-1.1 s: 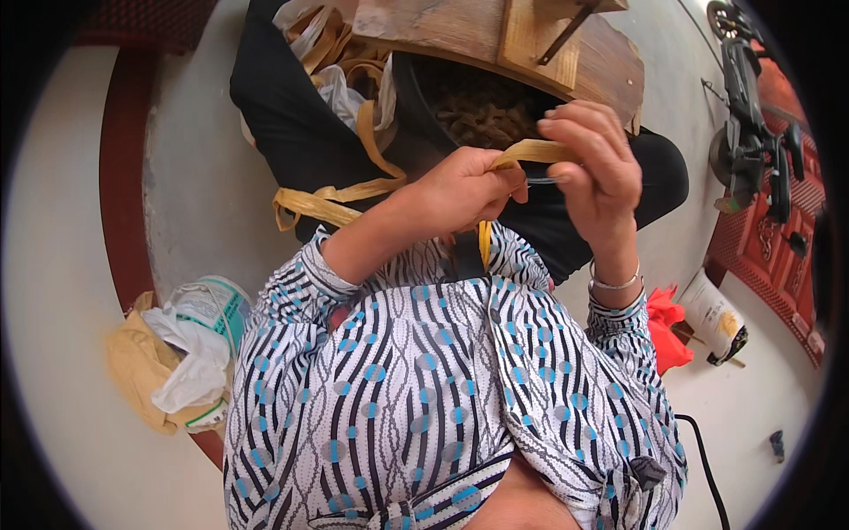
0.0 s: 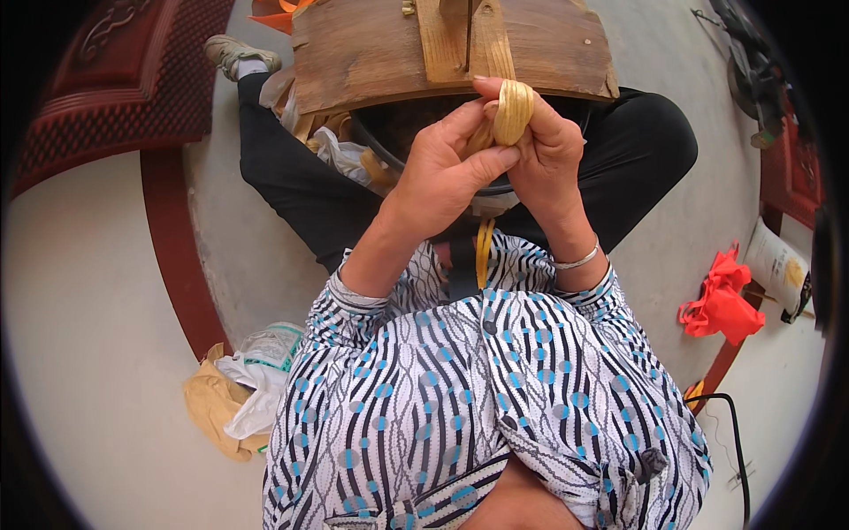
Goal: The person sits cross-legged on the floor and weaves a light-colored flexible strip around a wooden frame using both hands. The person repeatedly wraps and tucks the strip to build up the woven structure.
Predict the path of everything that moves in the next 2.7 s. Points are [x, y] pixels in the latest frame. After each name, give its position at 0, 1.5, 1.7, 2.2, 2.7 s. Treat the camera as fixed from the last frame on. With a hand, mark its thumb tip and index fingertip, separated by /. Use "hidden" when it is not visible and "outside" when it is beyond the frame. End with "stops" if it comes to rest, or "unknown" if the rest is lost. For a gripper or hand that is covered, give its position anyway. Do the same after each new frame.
pale yellow flexible strip: [511, 113] [500, 134] [473, 140] [485, 170] [475, 79]
left hand: [513, 152]/[516, 107] [479, 152]/[503, 177] [457, 166]/[455, 161] [456, 184]/[454, 186] [444, 76]/[455, 84]
right hand: [492, 109]/[482, 83] [514, 94]/[501, 92] [526, 91]/[510, 68] [507, 178]/[510, 163] [518, 75]/[514, 73]

